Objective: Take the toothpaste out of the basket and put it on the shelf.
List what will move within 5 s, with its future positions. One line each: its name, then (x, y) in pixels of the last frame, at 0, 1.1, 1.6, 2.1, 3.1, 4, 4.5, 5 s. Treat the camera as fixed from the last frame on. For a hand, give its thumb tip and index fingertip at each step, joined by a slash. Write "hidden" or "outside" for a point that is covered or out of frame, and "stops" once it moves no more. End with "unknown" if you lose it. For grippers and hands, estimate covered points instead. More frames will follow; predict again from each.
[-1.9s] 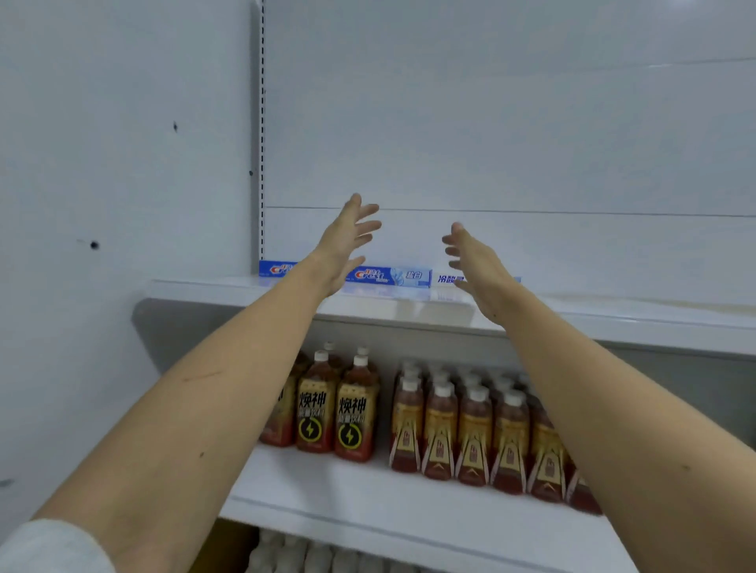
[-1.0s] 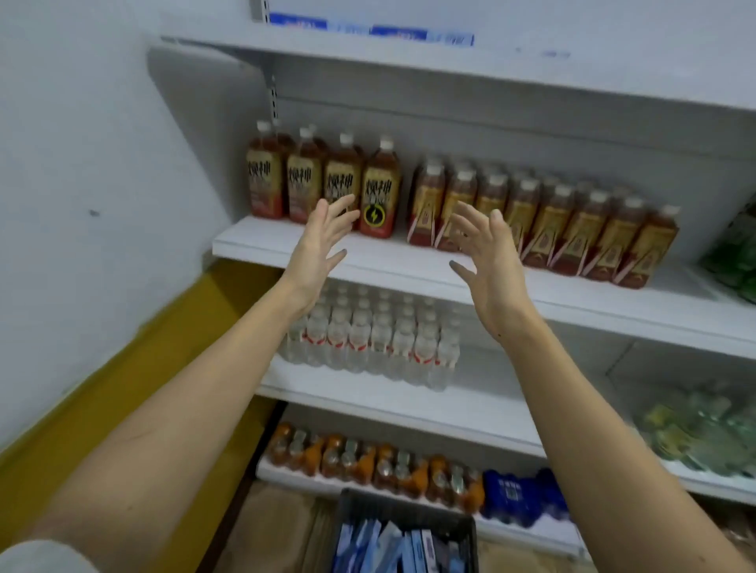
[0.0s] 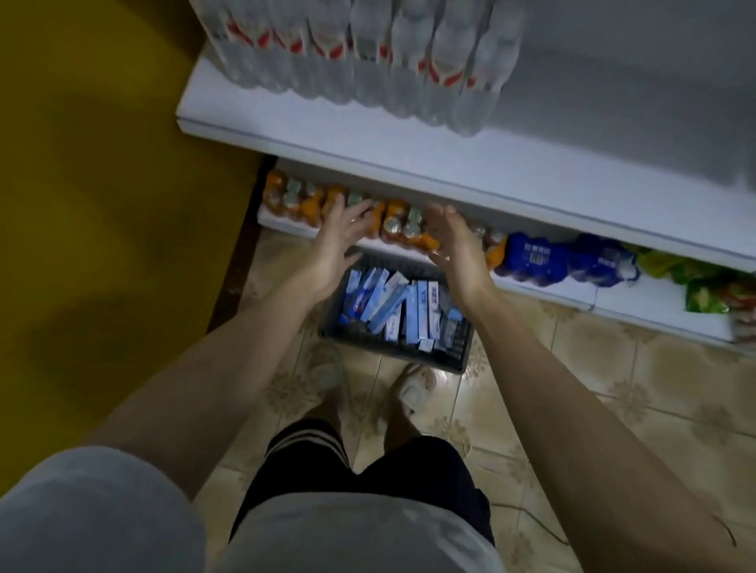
blue Crest toothpaste box: (374, 295) (374, 295) (373, 291) (371, 278) (320, 202) hidden hidden hidden
left hand: (339, 197)/(373, 201) (363, 308)/(365, 313) (367, 307)/(364, 309) (345, 293)/(344, 282) (270, 199)/(285, 176) unknown
right hand: (447, 207)/(422, 201) (379, 284)/(382, 282) (375, 289)/(384, 287) (391, 264)/(407, 264) (385, 207)/(382, 188) unknown

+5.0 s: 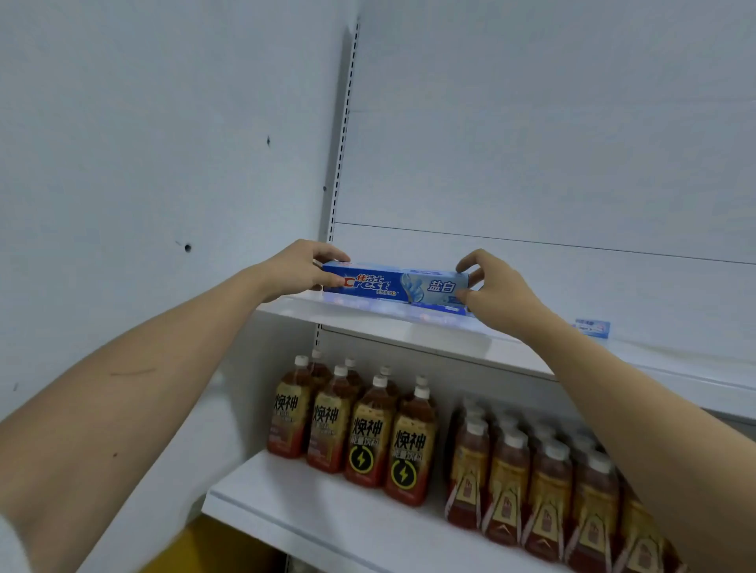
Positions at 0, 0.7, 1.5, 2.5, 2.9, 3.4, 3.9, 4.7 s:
blue Crest toothpaste box: (395, 287) (358, 282) (361, 289) (368, 294) (368, 294) (368, 294) hidden hidden
left hand: (346, 278)/(348, 260) (324, 276)/(326, 265) (341, 279)/(339, 267) (391, 238)/(396, 254) (400, 296)/(419, 305) (382, 568)/(411, 561) outside outside
right hand: (467, 291)/(458, 273) (406, 285)/(405, 280) (402, 286)/(403, 282) (515, 254)/(496, 267) (581, 319)/(537, 316) outside outside outside

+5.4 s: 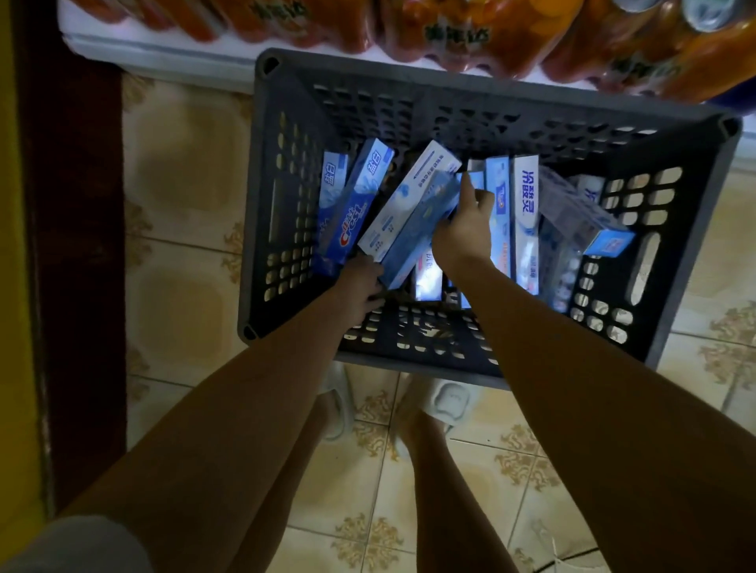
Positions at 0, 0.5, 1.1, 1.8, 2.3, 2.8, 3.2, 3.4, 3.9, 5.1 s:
blue Crest toothpaste box: (421, 230) (396, 255) (359, 295) (381, 267) hidden hidden hidden hidden hidden hidden
left hand: (384, 269)/(382, 262) (367, 202)/(395, 230) (354, 293)/(364, 291) (370, 262)/(406, 311) unknown
right hand: (450, 224)/(463, 176) (432, 277)/(407, 251) (418, 295)/(413, 286) (401, 164)/(418, 193) unknown

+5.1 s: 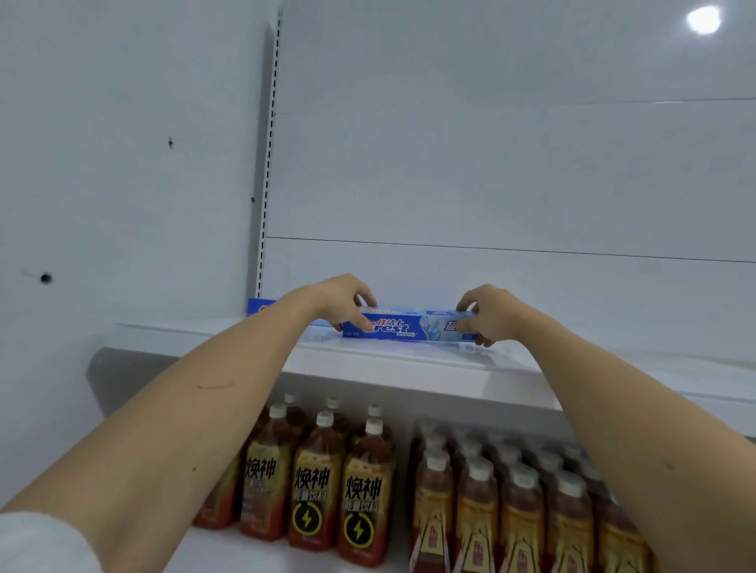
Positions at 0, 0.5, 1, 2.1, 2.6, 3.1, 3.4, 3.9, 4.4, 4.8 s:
left hand: (372, 327)/(371, 307) (371, 326)/(376, 310) (395, 312)/(393, 279) (375, 530)/(408, 501) outside outside outside outside unknown
right hand: (459, 323)/(460, 315) (456, 329)/(453, 317) (458, 307)/(466, 295) (587, 542)/(524, 501) outside outside outside unknown

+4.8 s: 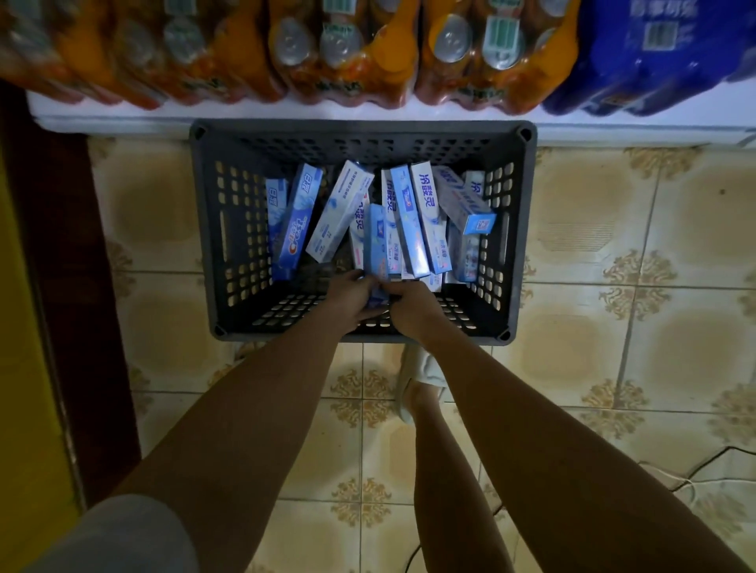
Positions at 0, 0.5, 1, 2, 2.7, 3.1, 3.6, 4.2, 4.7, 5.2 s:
blue Crest toothpaste box: (377, 252) (317, 278) hidden hidden hidden hidden hidden hidden hidden hidden
left hand: (380, 279)/(379, 274) (265, 299)/(283, 306) unknown

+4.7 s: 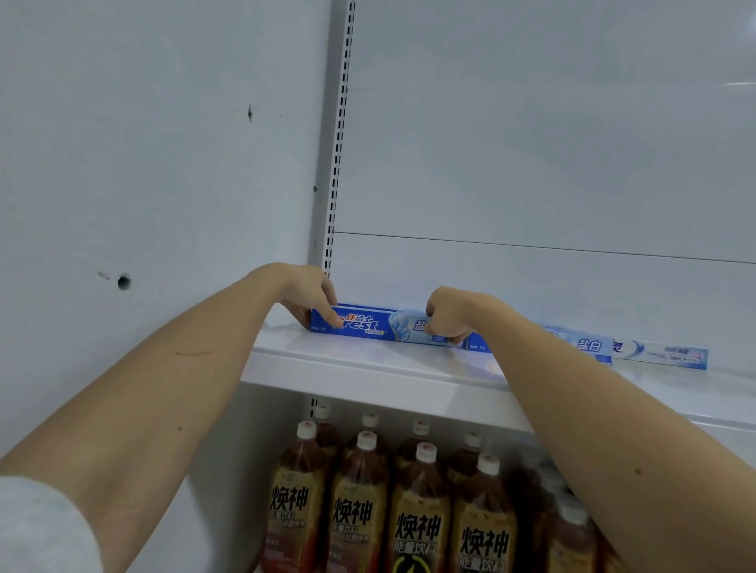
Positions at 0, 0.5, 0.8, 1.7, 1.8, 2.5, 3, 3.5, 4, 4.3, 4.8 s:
left hand: (344, 323)/(334, 310) (383, 293)/(356, 279) (419, 242)/(400, 271) outside outside outside unknown
right hand: (432, 325)/(439, 327) (457, 304)/(458, 302) (549, 258)/(516, 283) outside outside outside unknown

